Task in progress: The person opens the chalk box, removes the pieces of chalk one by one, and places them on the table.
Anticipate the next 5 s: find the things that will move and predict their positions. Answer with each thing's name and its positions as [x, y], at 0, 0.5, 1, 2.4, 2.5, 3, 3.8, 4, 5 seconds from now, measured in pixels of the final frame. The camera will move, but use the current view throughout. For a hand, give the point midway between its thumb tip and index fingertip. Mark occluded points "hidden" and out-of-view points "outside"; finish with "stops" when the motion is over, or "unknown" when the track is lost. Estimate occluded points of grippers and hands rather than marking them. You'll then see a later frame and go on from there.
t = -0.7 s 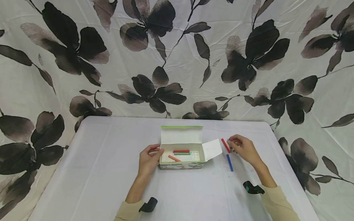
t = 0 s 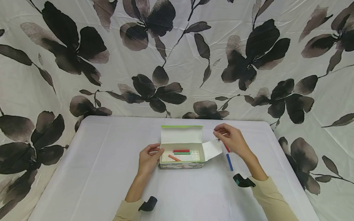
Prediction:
orange chalk: [174, 158] [174, 158] [174, 158] [176, 155] [177, 154] [183, 147] [203, 139] [208, 139] [233, 142]
right hand: [209, 131] [190, 140] [179, 150] [172, 155] [173, 154] [178, 148] [197, 138] [202, 137] [227, 141]

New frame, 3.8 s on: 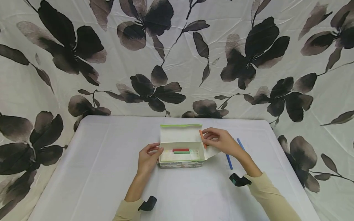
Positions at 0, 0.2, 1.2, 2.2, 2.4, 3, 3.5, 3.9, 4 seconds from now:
orange chalk: [202, 139] [207, 138] [232, 141] [235, 159] stops
right hand: [197, 137] [201, 136] [226, 140] [229, 156] [228, 157] [228, 153] [227, 141] [222, 132] [220, 131]

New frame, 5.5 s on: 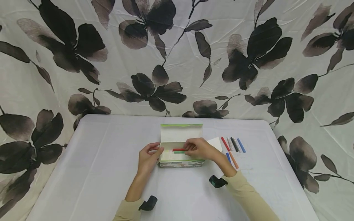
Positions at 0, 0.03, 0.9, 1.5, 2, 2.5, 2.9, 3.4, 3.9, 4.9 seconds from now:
pale yellow chalk: hidden hidden hidden hidden hidden [179, 156] [186, 150] [199, 142] [215, 135] [237, 151]
right hand: [180, 150] [179, 151] [178, 162] [178, 163] [177, 163] [178, 156] [183, 150] [194, 141] [211, 135] [230, 149]

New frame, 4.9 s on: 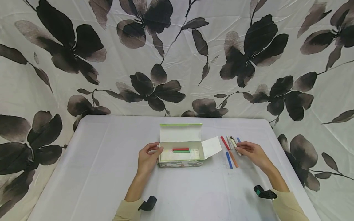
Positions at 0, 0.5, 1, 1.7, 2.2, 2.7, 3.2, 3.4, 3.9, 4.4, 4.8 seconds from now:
pale yellow chalk: [236, 147] [239, 156] stops
right hand: [230, 146] [233, 155] [233, 157] [229, 144] [221, 134] [207, 129] [193, 133] [188, 138] [180, 147] [179, 152] [179, 152]

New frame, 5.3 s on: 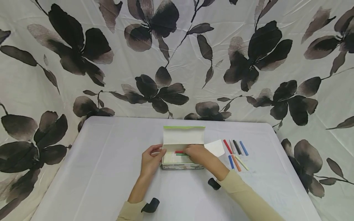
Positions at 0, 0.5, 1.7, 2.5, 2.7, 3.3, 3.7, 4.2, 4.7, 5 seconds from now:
green chalk: [183, 155] [183, 155] [181, 155] [188, 153] [190, 151] [200, 144] [209, 140] [222, 138] [234, 142] [240, 145]
right hand: [182, 154] [180, 154] [181, 153] [185, 154] [186, 152] [194, 145] [202, 140] [216, 137] [229, 141] [234, 144]

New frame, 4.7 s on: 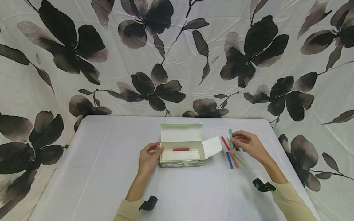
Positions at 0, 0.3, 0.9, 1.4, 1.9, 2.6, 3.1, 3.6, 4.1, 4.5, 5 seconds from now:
green chalk: [231, 139] [237, 142] [244, 154] [246, 159] stops
right hand: [226, 138] [231, 141] [239, 152] [239, 158] [239, 153] [231, 137] [217, 129] [197, 131] [182, 143] [177, 149] [177, 151]

